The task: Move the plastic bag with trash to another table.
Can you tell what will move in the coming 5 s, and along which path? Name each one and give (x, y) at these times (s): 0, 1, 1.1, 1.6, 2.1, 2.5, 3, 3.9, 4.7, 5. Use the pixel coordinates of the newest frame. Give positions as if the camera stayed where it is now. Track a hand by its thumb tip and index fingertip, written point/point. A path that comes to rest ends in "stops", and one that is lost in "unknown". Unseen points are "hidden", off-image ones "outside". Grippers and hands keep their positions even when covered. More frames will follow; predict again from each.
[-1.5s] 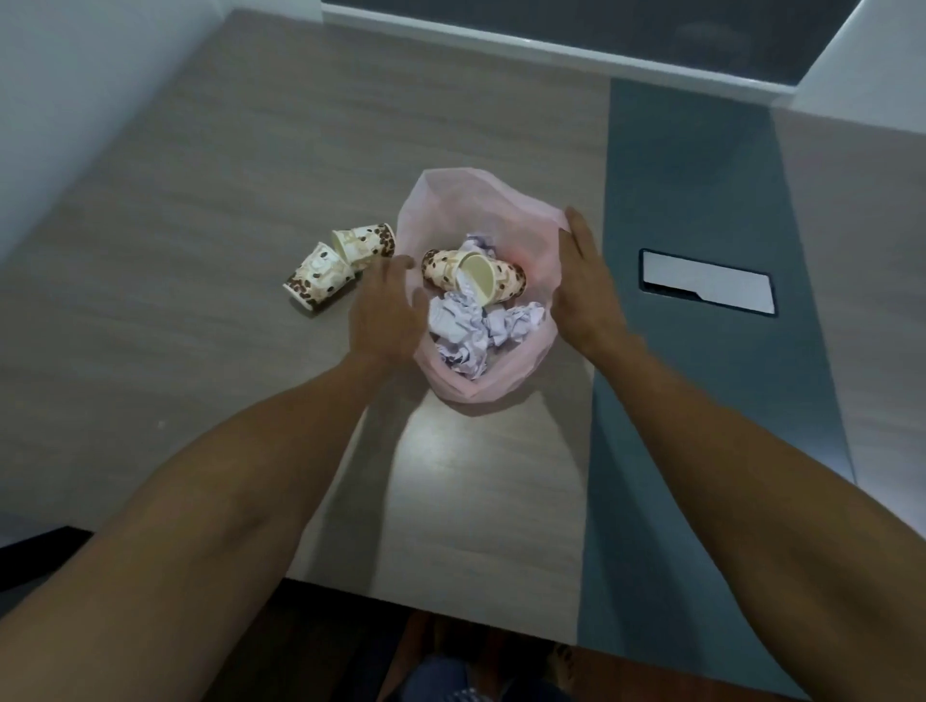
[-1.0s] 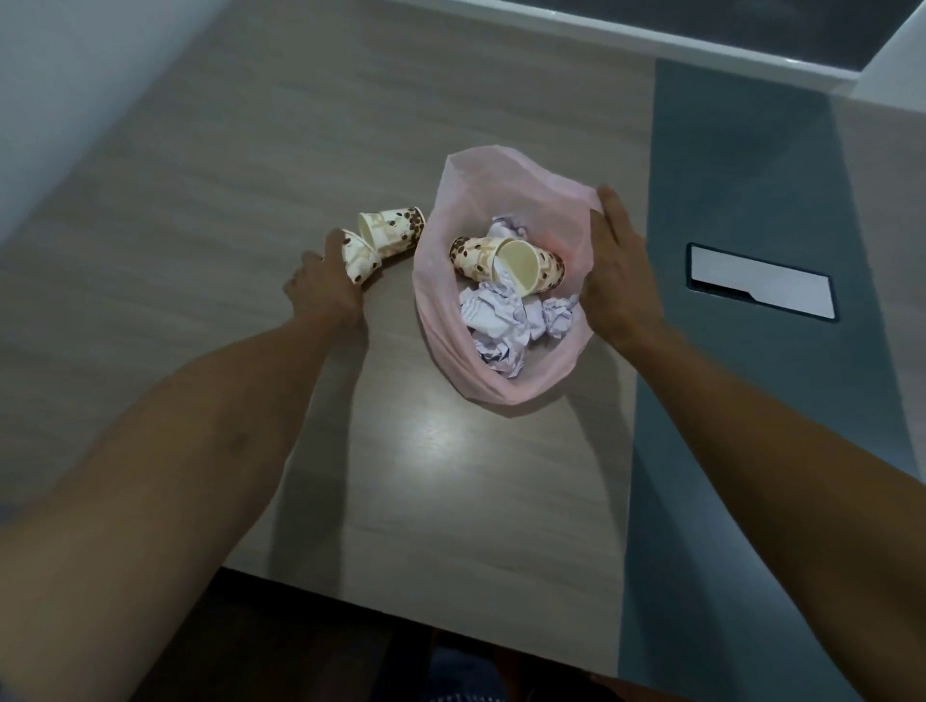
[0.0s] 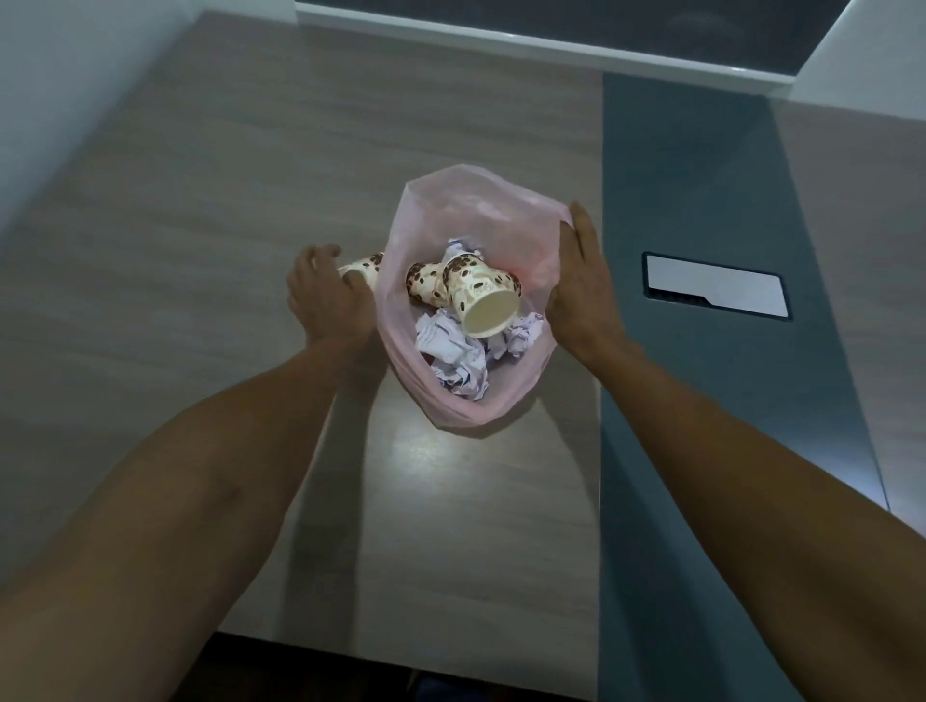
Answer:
pink plastic trash bag: (472, 295) (481, 298) (480, 300) (469, 299) (426, 291) (390, 336) (393, 349) (398, 367) (406, 348) (406, 348)
paper cup with brown spots: (482, 297) (482, 297) (482, 297) (482, 297) (477, 330) (442, 340) (456, 370) (473, 387) stops
paper cup with brown spots: (363, 272) (465, 226) (465, 240) (465, 240) (417, 255) (354, 299) (363, 312) stops
left hand: (345, 277)/(337, 254) (474, 235)/(432, 199) (452, 226)/(421, 212) (370, 282)/(369, 258) (316, 310)/(305, 252) (224, 395)/(222, 303) (247, 424)/(239, 323) (250, 448)/(223, 398) outside outside
right hand: (540, 286)/(561, 218) (551, 291)/(573, 216) (564, 295)/(574, 220) (567, 289)/(555, 264) (492, 292)/(509, 228) (522, 325)/(500, 237) (498, 354)/(484, 256) (479, 390)/(471, 360) outside outside

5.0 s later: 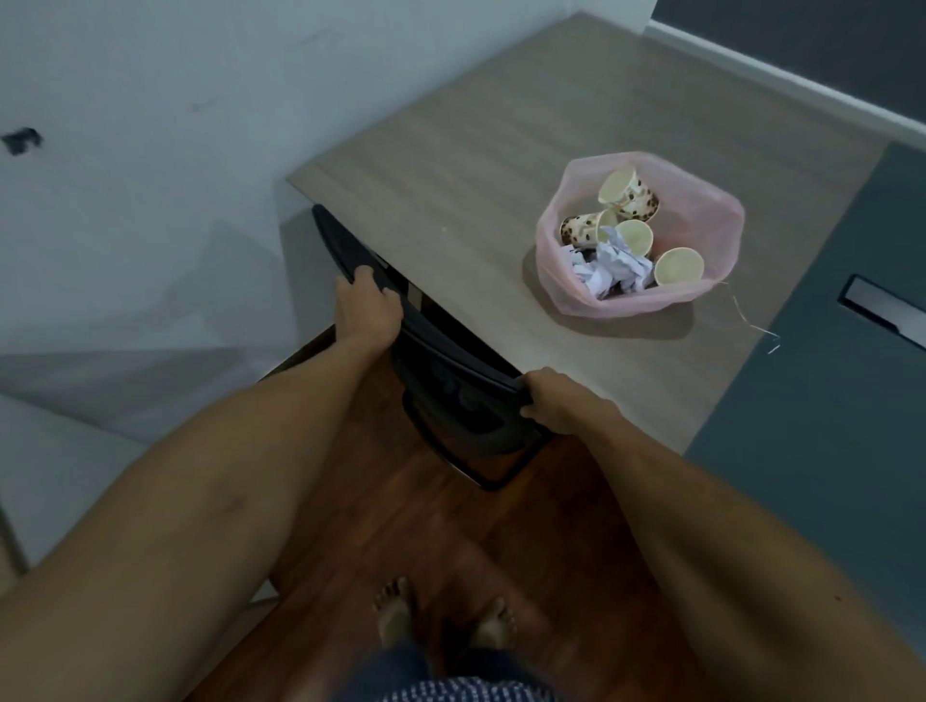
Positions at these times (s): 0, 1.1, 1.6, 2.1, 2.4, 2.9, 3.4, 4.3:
black mesh office chair: (441, 362) (306, 334) (296, 342) (312, 336) stops
crumpled white paper ball: hidden (347, 382) (347, 382) (347, 382) (347, 382) (356, 386) (358, 358) (565, 212)
crumpled white paper ball: hidden (347, 356) (347, 356) (347, 356) (347, 356) (351, 359) (379, 335) (645, 227)
left hand: (386, 286)/(367, 271) (209, 225)/(222, 211) (215, 244)/(224, 231) (292, 321)/(289, 305) (344, 373)/(338, 362) (365, 396)/(351, 377) (358, 366)/(348, 353) (555, 232)/(558, 202)
right hand: (528, 412)/(515, 394) (256, 409)/(274, 396) (276, 396)/(290, 394) (383, 356)/(388, 354) (384, 350)/(387, 346) (358, 358)/(356, 343) (390, 335)/(386, 329) (661, 232)/(662, 241)

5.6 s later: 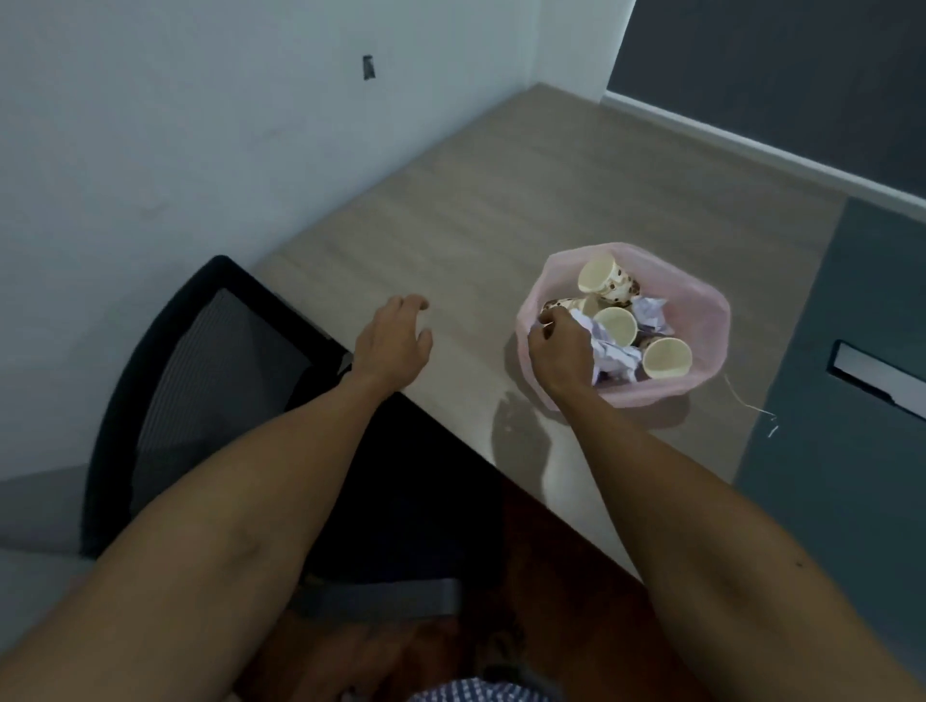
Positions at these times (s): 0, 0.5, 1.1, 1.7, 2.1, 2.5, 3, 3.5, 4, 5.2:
pink plastic trash bag: (625, 327) (625, 327) (625, 327) (625, 327) (625, 327) (625, 327) (625, 327) (625, 327) (604, 334) (453, 227)
paper cup with brown spots: (666, 359) (666, 359) (666, 359) (666, 359) (666, 359) (666, 359) (666, 359) (666, 359) (666, 359) (538, 244)
paper cup with brown spots: (606, 279) (606, 279) (606, 279) (606, 279) (606, 279) (606, 279) (606, 279) (606, 279) (606, 279) (464, 176)
black mesh office chair: (289, 449) (289, 449) (272, 455) (304, 458) (382, 467) (413, 463) (414, 461) (424, 470) stops
crumpled white paper ball: (650, 314) (650, 314) (650, 314) (650, 314) (650, 314) (650, 314) (650, 314) (650, 314) (650, 314) (513, 205)
left hand: (427, 330)/(422, 307) (182, 375)/(179, 348) (130, 363)/(132, 343) (172, 392)/(161, 359) (287, 409)/(255, 372) (336, 413)/(292, 381) (334, 397)/(301, 409) (426, 388)/(406, 384) (550, 323)/(542, 307) (361, 234)/(366, 176)
right hand: (540, 328)/(539, 324) (308, 449)/(330, 406) (136, 574)/(172, 470) (255, 567)/(236, 496) (430, 547)/(428, 533) (495, 531)/(497, 519) (502, 527)/(510, 513) (616, 492)/(618, 483) (699, 371)/(701, 350) (579, 198)/(563, 151)

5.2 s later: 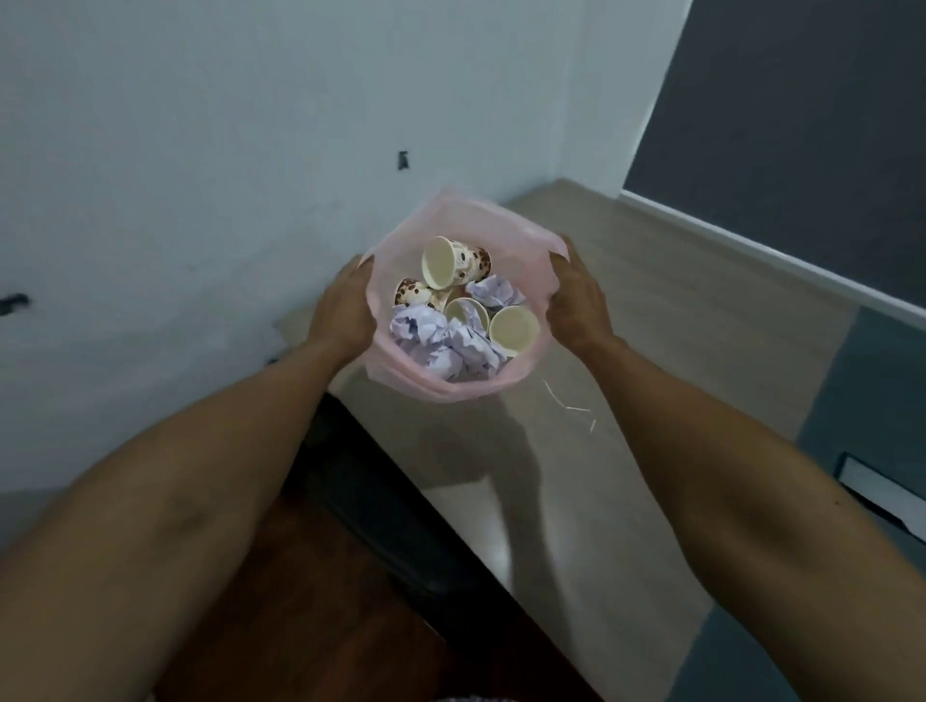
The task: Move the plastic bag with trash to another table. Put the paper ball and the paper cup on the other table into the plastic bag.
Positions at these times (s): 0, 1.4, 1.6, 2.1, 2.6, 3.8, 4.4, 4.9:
pink plastic trash bag: (460, 300) outside outside outside outside outside outside outside
paper cup with brown spots: (514, 330) outside outside outside outside stops
paper cup with brown spots: (454, 263) outside outside outside outside stops
crumpled white paper ball: (495, 292) outside outside outside outside stops
left hand: (354, 308)/(366, 258) outside outside outside outside outside outside outside
right hand: (554, 293)/(542, 250) outside outside outside outside outside outside outside

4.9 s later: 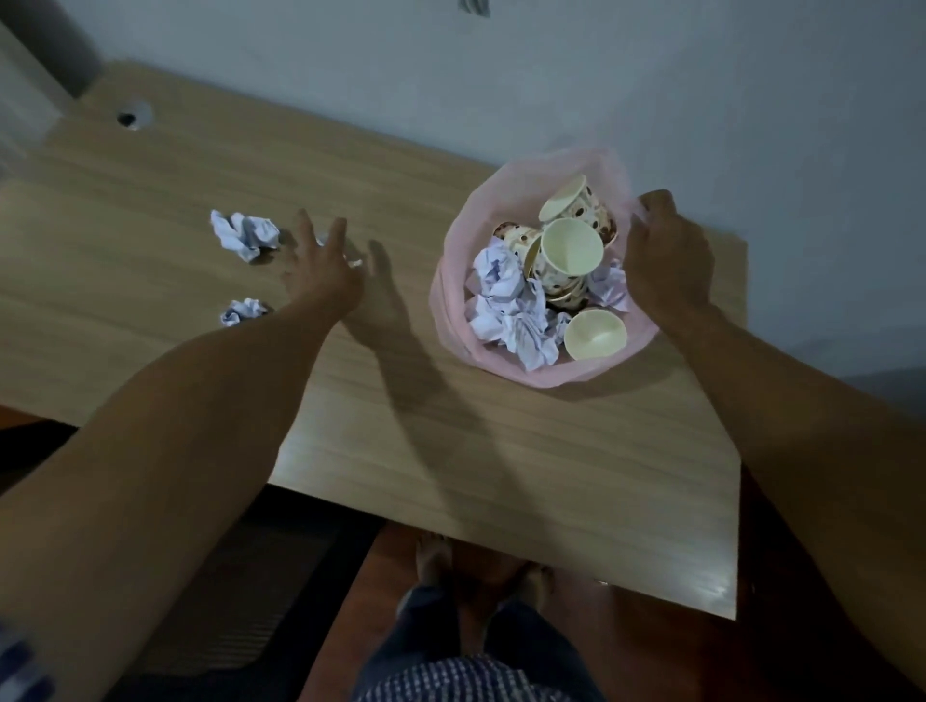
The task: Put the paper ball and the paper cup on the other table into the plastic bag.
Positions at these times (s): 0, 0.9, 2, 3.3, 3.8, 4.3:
pink plastic trash bag: (541, 269) (551, 272) (389, 238) (384, 236) (385, 231) (390, 238)
paper cup with brown spots: (595, 334) (595, 334) (459, 272) stops
paper cup with brown spots: (579, 207) (579, 207) (394, 171) (389, 166) (389, 166) hidden
crumpled white paper ball: (609, 287) (609, 287) (446, 221) stops
paper cup with brown spots: (569, 253) (569, 253) (391, 225) (389, 223) (389, 223) hidden
crumpled white paper ball: (330, 249) (502, 223) (316, 224) stops
crumpled white paper ball: (245, 233) (245, 233) (245, 233) (252, 228) (237, 198) (436, 154)
crumpled white paper ball: (243, 311) (243, 311) (268, 232) (344, 206) (344, 206) hidden
left hand: (359, 267)/(343, 227) (500, 237)/(495, 220) (267, 255)/(262, 218) (248, 233)/(227, 209) (257, 204)/(227, 193) (452, 178)/(413, 128)
right hand: (642, 222)/(646, 215) (652, 228)/(650, 217) (471, 153)/(464, 139) (466, 137)/(461, 132) (461, 141)/(457, 132) (481, 128)/(478, 130)

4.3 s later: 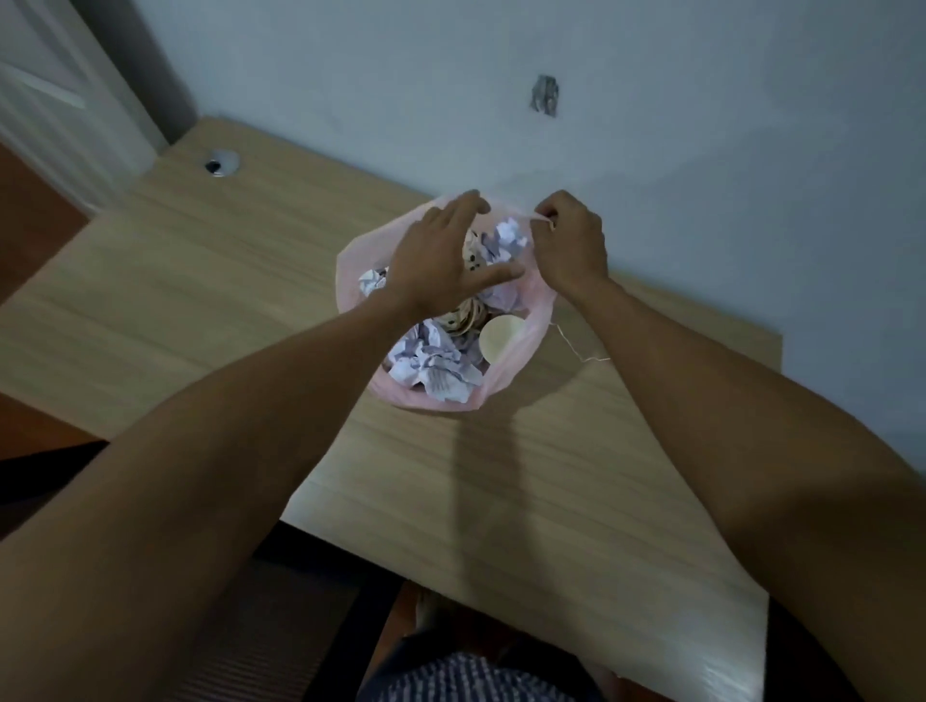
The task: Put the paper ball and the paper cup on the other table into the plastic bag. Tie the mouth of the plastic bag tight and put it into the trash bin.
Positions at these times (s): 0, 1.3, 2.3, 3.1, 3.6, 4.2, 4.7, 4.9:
pink plastic trash bag: (446, 307) (447, 288) (556, 261) (592, 301) (599, 323) (601, 346) stops
paper cup with brown spots: (502, 339) (478, 326) hidden hidden hidden hidden hidden hidden
paper cup with brown spots: hidden (424, 282) (545, 271) (582, 312) (590, 333) hidden hidden hidden
crumpled white paper ball: (502, 242) (478, 271) hidden hidden hidden hidden hidden hidden
left hand: (516, 266)/(483, 215) (344, 268)/(343, 264) (350, 101)/(356, 88) (430, 150)/(416, 140) (415, 107)/(416, 157) (630, 269)/(603, 258) (619, 254)/(590, 280) (598, 288)/(580, 282)
right hand: (544, 219)/(540, 220) (538, 248)/(533, 252) (840, 204)/(837, 190) (846, 291)/(860, 267) (889, 290)/(875, 300) (863, 317)/(835, 321) (675, 296)/(660, 288) (658, 276)/(659, 312)

